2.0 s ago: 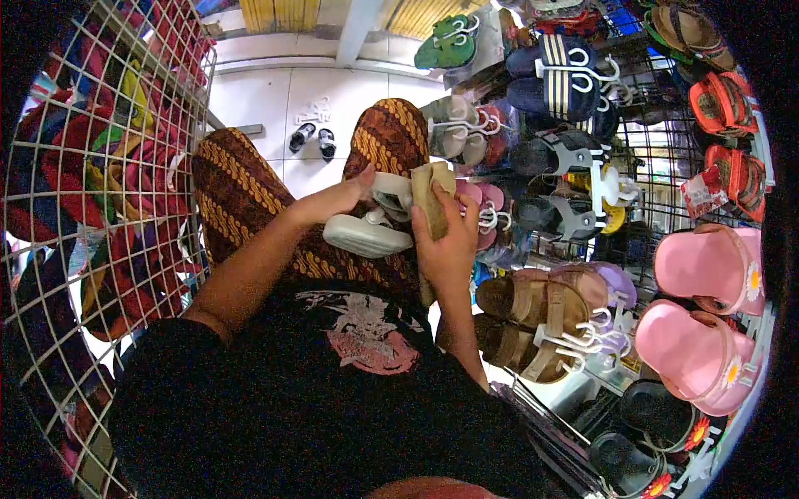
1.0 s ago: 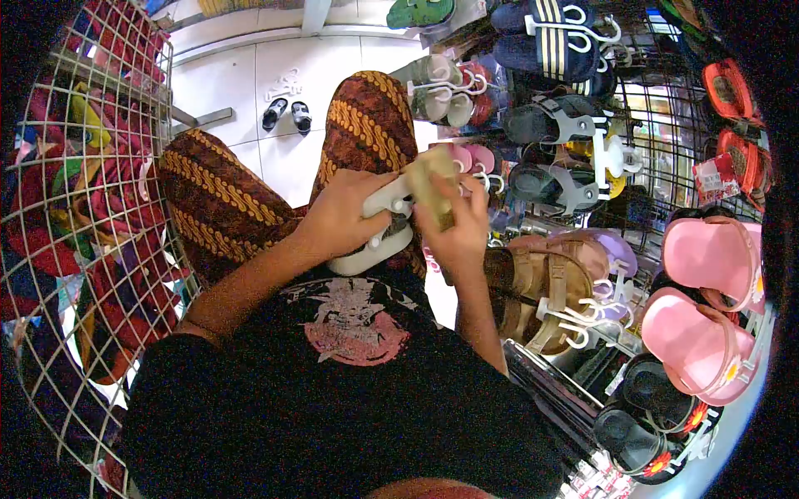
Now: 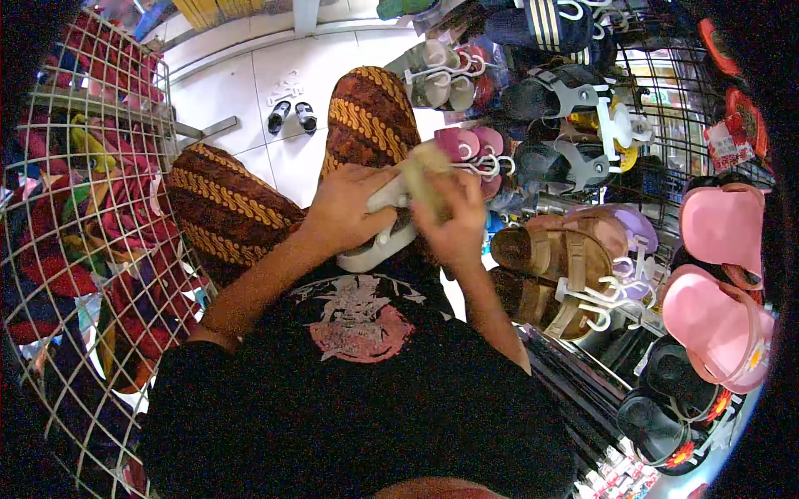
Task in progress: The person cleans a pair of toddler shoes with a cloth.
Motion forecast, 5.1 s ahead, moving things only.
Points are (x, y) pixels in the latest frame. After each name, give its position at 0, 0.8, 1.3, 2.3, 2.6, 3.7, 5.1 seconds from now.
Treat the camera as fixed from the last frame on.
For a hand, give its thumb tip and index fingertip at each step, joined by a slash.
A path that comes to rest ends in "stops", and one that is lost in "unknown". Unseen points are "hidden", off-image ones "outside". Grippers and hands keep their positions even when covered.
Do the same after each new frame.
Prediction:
pair of grey toddler sandals: (387, 222) (395, 218) (388, 211) (371, 211) (379, 199) (380, 200) (385, 203)
beige cleaning cloth: (427, 178) (453, 193) (437, 202) (420, 165) (435, 152) (433, 146) (439, 157)
left hand: (391, 213)/(394, 168) (396, 215)/(412, 169) (383, 201)/(396, 163) (363, 202)/(381, 166) (371, 209)/(388, 168) (374, 211)/(392, 160) (376, 207)/(395, 158)
right hand: (421, 197)/(436, 169) (446, 195)/(459, 177) (423, 200)/(443, 169) (429, 208)/(421, 155) (412, 189)/(431, 146) (420, 176)/(439, 139) (424, 184)/(443, 153)

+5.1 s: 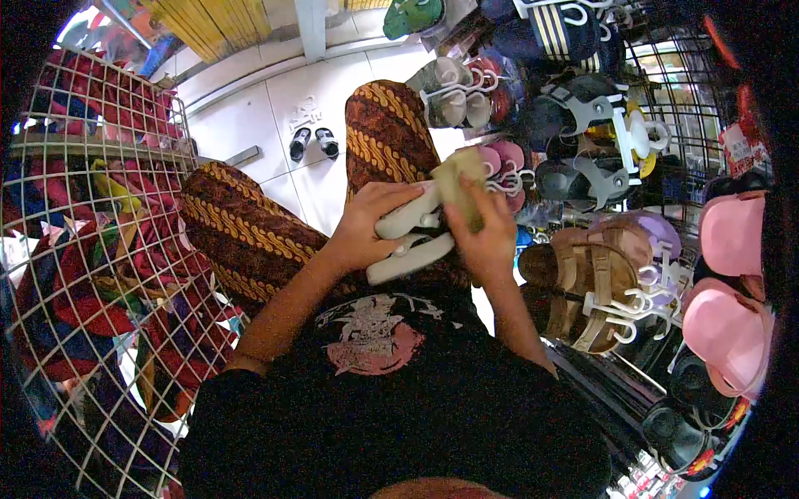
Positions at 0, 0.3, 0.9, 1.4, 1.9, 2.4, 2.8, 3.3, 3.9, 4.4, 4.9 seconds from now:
pair of grey toddler sandals: (412, 235) (411, 236) (410, 235) (402, 241) (400, 242) (391, 224) (371, 179) (377, 186) (401, 197) stops
beige cleaning cloth: (461, 185) (454, 183) (456, 182) (443, 194) (438, 192) (427, 173) (428, 172) (422, 200) (453, 211) (465, 214) (423, 249)
left hand: (403, 239)/(418, 190) (399, 243)/(414, 191) (400, 248)/(415, 192) (397, 245)/(412, 191) (397, 242)/(409, 193) (395, 223)/(403, 188) (375, 184)/(372, 154) (381, 189)/(365, 146) (403, 197)/(388, 154) (402, 205)/(393, 160) (396, 205)/(389, 169)
right hand: (449, 212)/(465, 180) (443, 213)/(457, 172) (449, 206)/(466, 172) (448, 216)/(464, 181) (441, 227)/(447, 185) (422, 205)/(438, 159) (420, 219)/(429, 158) (416, 233)/(427, 185) (433, 236)/(469, 192) (439, 243)/(466, 210) (431, 258)/(435, 224)

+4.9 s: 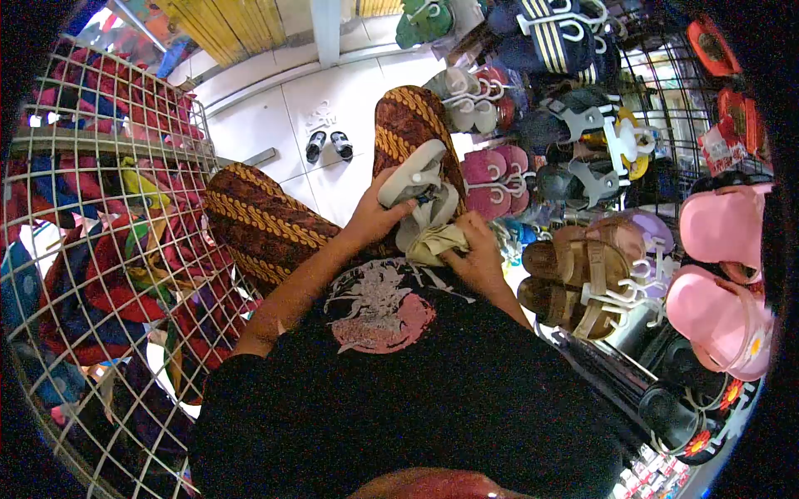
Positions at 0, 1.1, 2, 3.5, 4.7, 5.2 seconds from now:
pair of grey toddler sandals: (421, 195) (413, 181) (388, 203) (417, 196) (390, 221) (405, 223)
beige cleaning cloth: (437, 243) (469, 178) (431, 202) (484, 208) (458, 228) (449, 219)
left hand: (413, 204)/(407, 172) (368, 193)/(370, 167) (347, 175)/(385, 173) (392, 183)/(396, 170) (382, 183)/(376, 190) (399, 189)/(383, 198)
right hand: (444, 252)/(448, 221) (468, 169)/(458, 153) (431, 201)/(421, 176) (489, 194)/(486, 179) (460, 245)/(464, 220) (451, 243)/(468, 217)

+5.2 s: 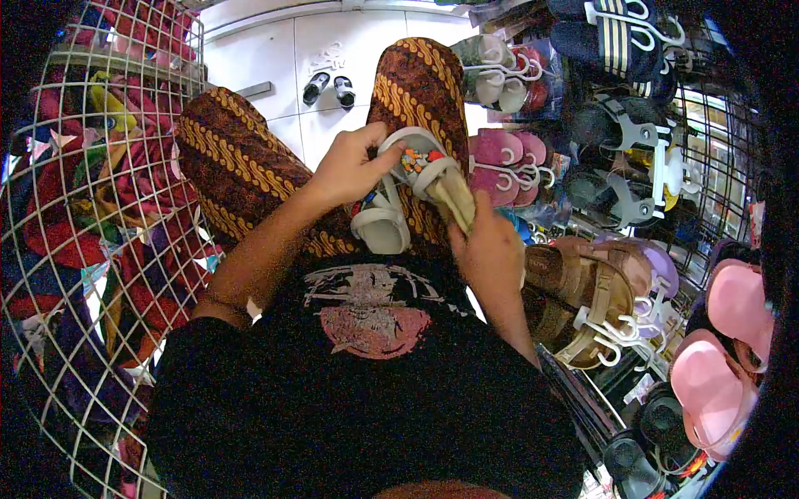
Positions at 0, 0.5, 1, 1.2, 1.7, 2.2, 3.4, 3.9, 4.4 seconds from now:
pair of grey toddler sandals: (399, 190) (393, 197) (403, 216) (402, 217) (395, 217) (398, 219) (395, 217) (395, 224) (386, 189)
beige cleaning cloth: (453, 197) (477, 207) (460, 184) (462, 184) (452, 170) (461, 161) (457, 209) (451, 225) (467, 186)
left hand: (402, 147)/(379, 154) (401, 157)/(402, 155) (420, 177)/(418, 171) (419, 176)/(416, 172) (410, 175)/(412, 170) (412, 179)/(413, 173) (408, 181)/(405, 179) (408, 188)/(406, 183) (382, 152)/(383, 150)
right hand: (450, 225)/(476, 199) (468, 220)/(485, 199) (456, 200)/(488, 196) (458, 199)/(483, 194) (437, 184)/(472, 135) (441, 194)/(464, 153) (448, 228)/(454, 198) (437, 258)/(452, 212) (451, 215)/(483, 176)

